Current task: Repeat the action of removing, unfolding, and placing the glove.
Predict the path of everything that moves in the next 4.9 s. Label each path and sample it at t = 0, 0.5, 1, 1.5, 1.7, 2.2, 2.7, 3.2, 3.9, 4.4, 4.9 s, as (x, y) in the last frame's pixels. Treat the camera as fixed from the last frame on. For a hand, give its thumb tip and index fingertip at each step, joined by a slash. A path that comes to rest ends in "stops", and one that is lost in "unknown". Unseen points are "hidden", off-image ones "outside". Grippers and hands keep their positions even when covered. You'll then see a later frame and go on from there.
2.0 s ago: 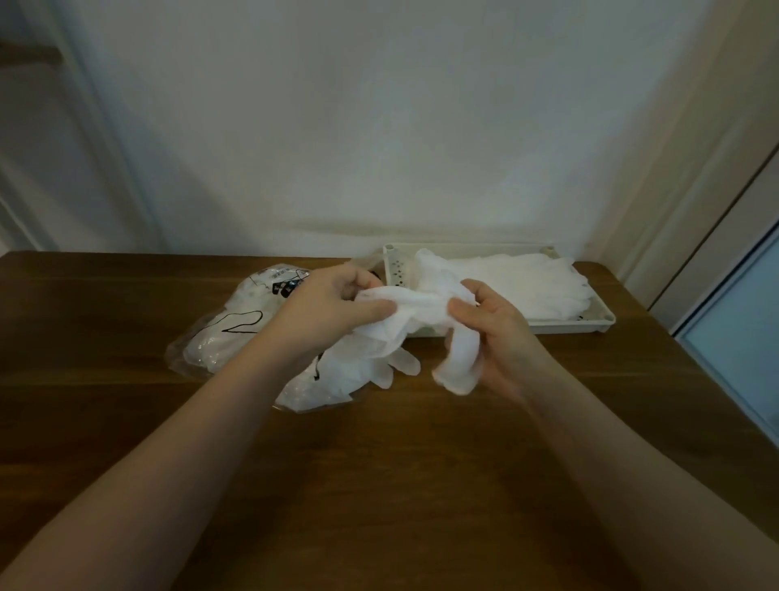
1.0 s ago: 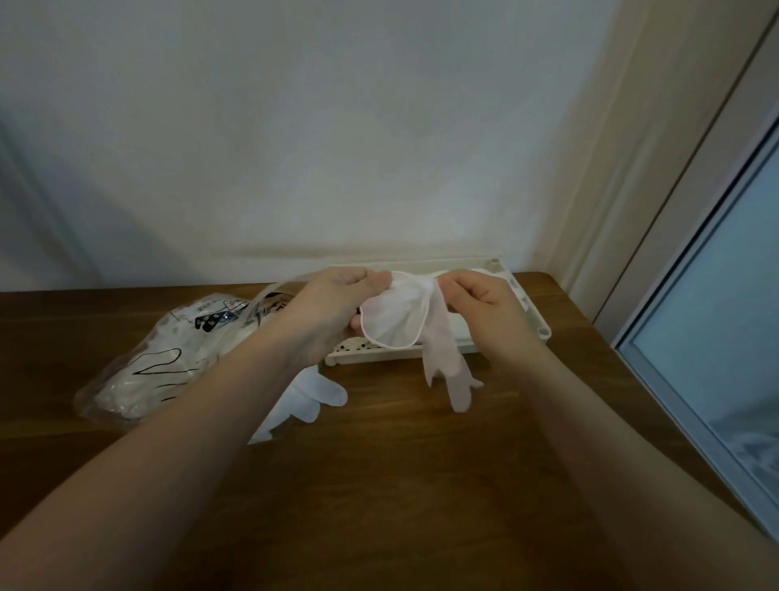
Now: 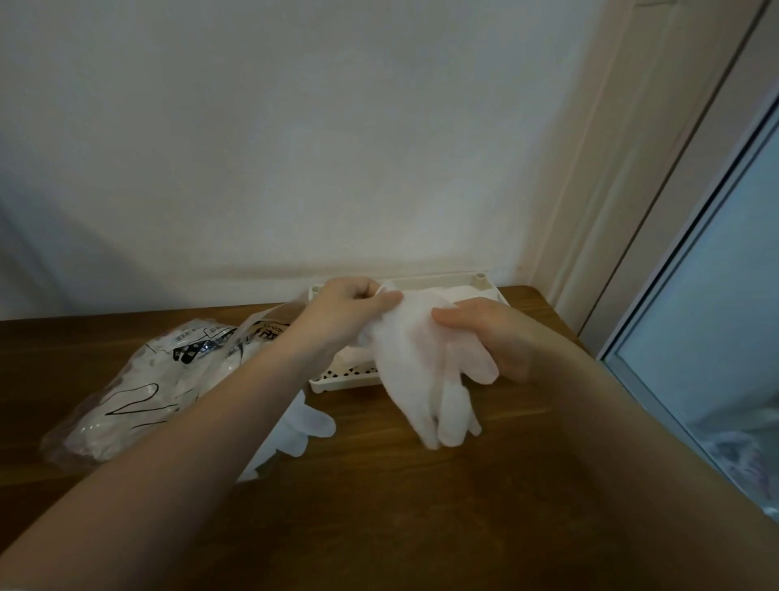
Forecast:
white disposable glove: (424, 353) (432, 273) (451, 242) (419, 309) (400, 315) (376, 349) stops
white disposable glove: hidden hidden hidden hidden hidden hidden hidden (283, 387) (312, 379) (358, 356) (400, 384)
left hand: (401, 291)/(392, 313) (392, 254)/(385, 231) (394, 255)/(393, 255) (369, 334)/(375, 334) (371, 350)/(367, 348) (359, 316)/(366, 304) (288, 404)/(291, 365) (270, 397)/(273, 389) (245, 416)/(272, 426) (283, 371)/(277, 386) (369, 388)/(387, 373)
right hand: (429, 310)/(414, 320) (467, 267)/(455, 271) (472, 260)/(465, 257) (442, 283)/(446, 279) (402, 340)/(409, 301) (394, 312)/(397, 293) (277, 404)/(278, 387) (324, 352)/(303, 371) (325, 356)/(326, 385) (385, 312)/(351, 333) (444, 317)/(414, 341)

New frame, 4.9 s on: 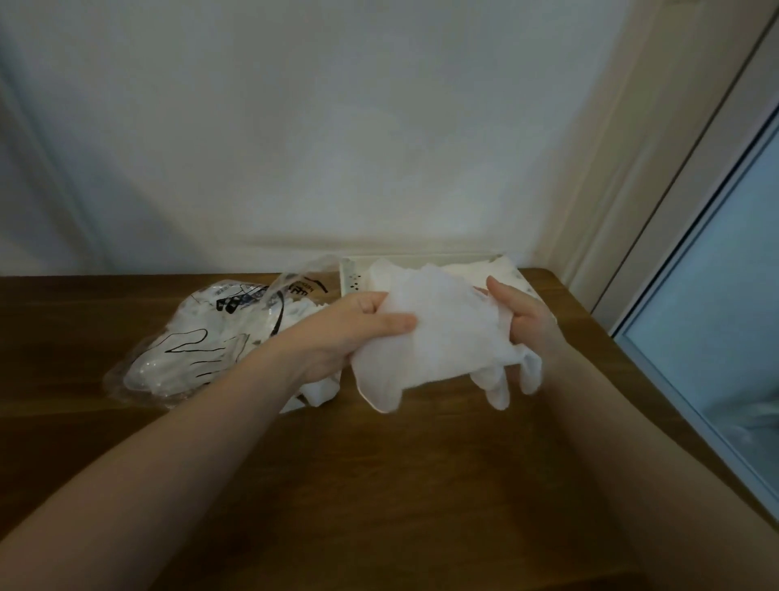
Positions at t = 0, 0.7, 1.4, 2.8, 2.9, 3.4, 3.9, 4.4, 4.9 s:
white disposable glove: (441, 331) (456, 315) (481, 198) (438, 288) (439, 285) (431, 285) stops
white disposable glove: hidden hidden hidden hidden hidden hidden hidden (311, 325) (404, 335)
left hand: (418, 328)/(429, 321) (437, 293)/(432, 294) (448, 184)/(444, 193) (402, 316)/(391, 301) (401, 319)/(394, 301) (329, 308)/(354, 293) (324, 375)/(327, 302) (303, 352)/(304, 306) (299, 325)/(317, 330)
right hand: (480, 276)/(455, 292) (466, 303)/(464, 305) (518, 194)/(516, 202) (461, 304)/(474, 265) (469, 294)/(468, 257) (321, 359)/(315, 349) (337, 338)/(324, 331) (344, 285)/(332, 301) (413, 262)/(401, 280)

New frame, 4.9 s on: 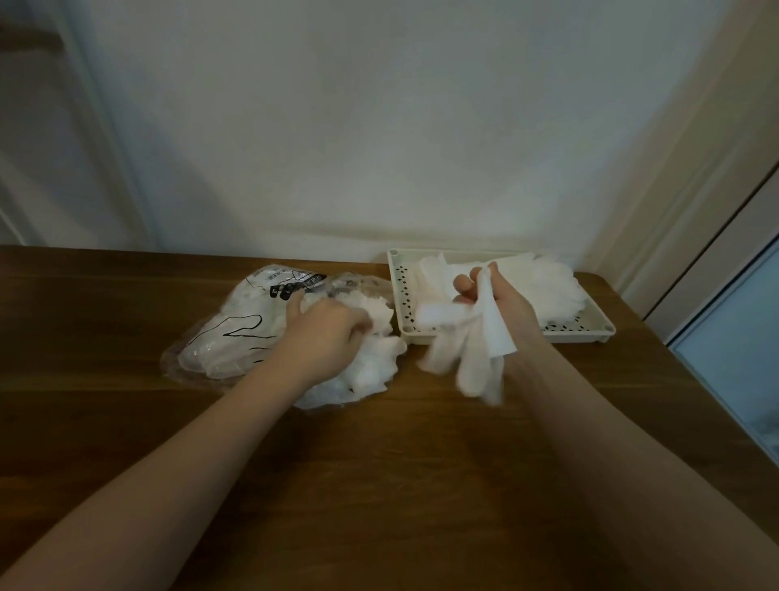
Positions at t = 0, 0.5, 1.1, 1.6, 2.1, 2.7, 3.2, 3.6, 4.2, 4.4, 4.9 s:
white disposable glove: (472, 335) (502, 360) (540, 331) (548, 328) (562, 295) (549, 266) (568, 226) (524, 271) (490, 288) (494, 288) (519, 286)
left hand: (360, 316)/(375, 323) (487, 323)/(484, 340) (516, 273)/(510, 299) (496, 243)/(473, 213) (535, 273)/(547, 273) (524, 208)/(522, 218) (527, 166)/(533, 188) (489, 248)/(482, 262) (458, 295)/(445, 304) (451, 308)/(439, 301) (433, 290)/(442, 282)
right hand: (485, 260)/(476, 278) (522, 282)/(513, 299) (582, 262)/(579, 285) (575, 268)/(559, 247) (565, 270)/(557, 249) (593, 253)/(584, 251) (611, 225)/(607, 226) (553, 291)/(553, 295) (507, 296)/(517, 269) (513, 306)/(531, 278) (418, 343)/(407, 323)

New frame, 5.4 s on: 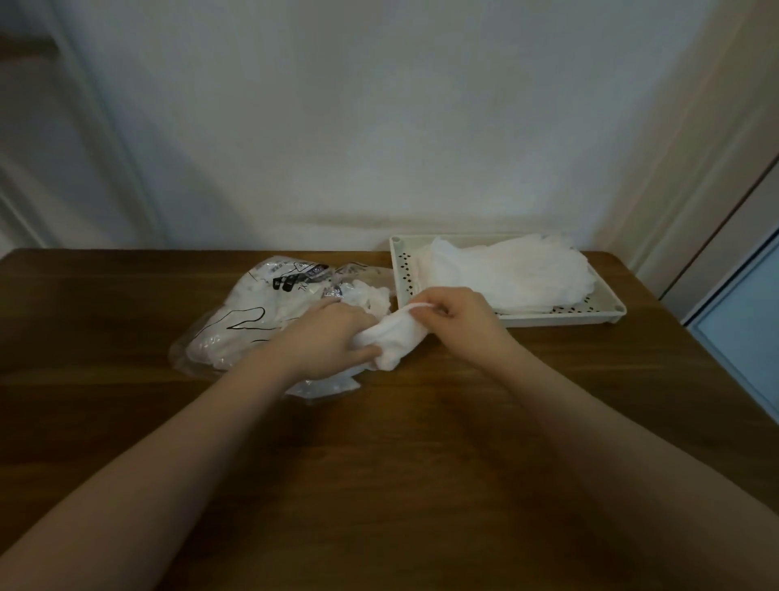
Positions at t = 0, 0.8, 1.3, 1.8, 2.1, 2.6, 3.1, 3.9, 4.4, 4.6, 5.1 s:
white disposable glove: (396, 331) (405, 293) (492, 299) (506, 310) (503, 302) (537, 264) (504, 259) (492, 274) (525, 257) stops
left hand: (388, 347)/(381, 346) (358, 263)/(361, 262) (423, 257)/(434, 262) (509, 270)/(518, 270) (471, 255)/(494, 255) (472, 260)/(489, 252) (447, 233)/(452, 239) (423, 253)/(424, 257) (456, 268)/(457, 277) (360, 293)/(370, 288) (377, 329)/(369, 288)
right hand: (413, 303)/(401, 304) (452, 278)/(446, 265) (543, 231)/(540, 226) (517, 253)/(507, 218) (524, 302)/(500, 300) (585, 237)/(573, 246) (546, 232)/(529, 231) (524, 296)/(525, 257) (490, 259)/(469, 265) (405, 312)/(382, 310) (392, 290)/(383, 290)

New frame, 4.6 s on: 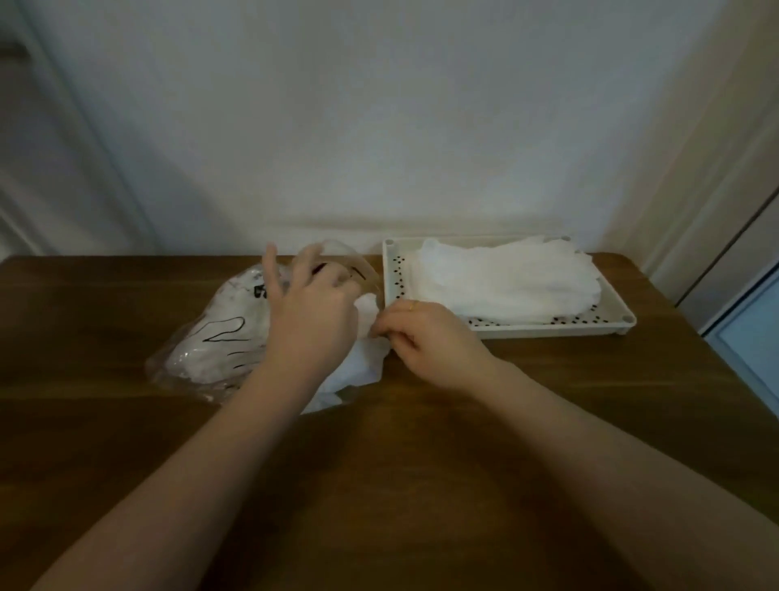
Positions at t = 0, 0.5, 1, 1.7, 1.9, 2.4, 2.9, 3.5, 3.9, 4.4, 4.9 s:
white disposable glove: hidden (345, 321) (419, 301) (441, 302) (464, 320) (528, 319) (543, 271) (523, 257) (493, 276) (488, 278) (505, 284)
left hand: (340, 306)/(352, 300) (361, 342)/(355, 298) (352, 314)/(355, 290) (426, 288)/(436, 278) (454, 307)/(459, 285) (502, 266)/(508, 275) (485, 183)/(500, 222) (466, 228)/(451, 253) (409, 265)/(413, 271) (409, 264)/(402, 250) (345, 288)/(369, 287)
right hand: (387, 327)/(365, 324) (376, 302)/(368, 301) (438, 266)/(427, 260) (490, 305)/(479, 309) (472, 264)/(456, 296) (529, 308)/(483, 297) (591, 273)/(588, 279) (550, 217)/(557, 196) (498, 280)/(502, 251) (507, 281)/(521, 239) (369, 341)/(361, 315)

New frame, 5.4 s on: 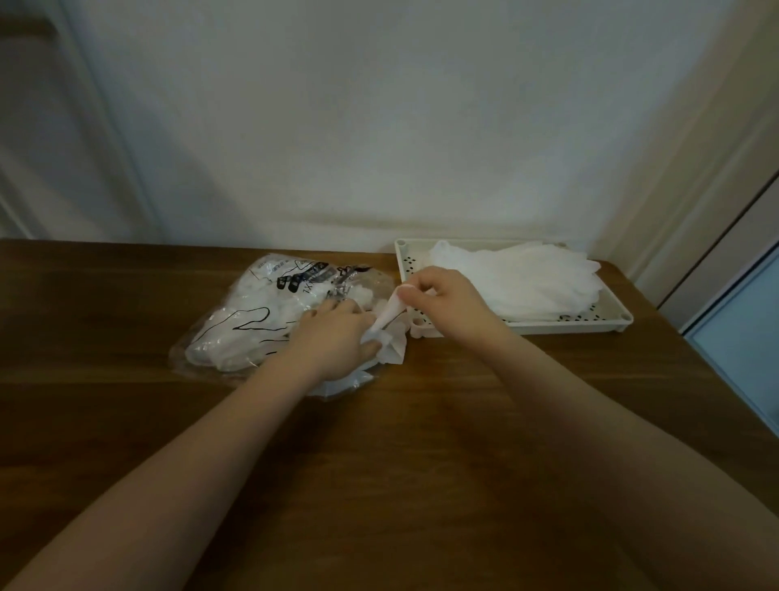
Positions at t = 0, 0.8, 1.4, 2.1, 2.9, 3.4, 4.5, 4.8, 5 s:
white disposable glove: (387, 314) (396, 326) (426, 332) (413, 323) (414, 295) (423, 284) (487, 290) (486, 300) (500, 306)
left hand: (385, 338)/(380, 316) (355, 305)/(384, 308) (406, 351)/(418, 325) (386, 349)/(404, 317) (407, 291)/(396, 282) (397, 298)/(363, 333) (459, 239)/(472, 254) (511, 218)/(514, 233) (513, 214)/(508, 230)
right hand: (401, 282)/(399, 299) (433, 261)/(424, 272) (434, 296)/(423, 293) (400, 285)/(390, 295) (395, 265)/(386, 280) (451, 255)/(447, 265) (540, 269)/(527, 284) (517, 256)/(497, 247) (523, 287)/(524, 290)

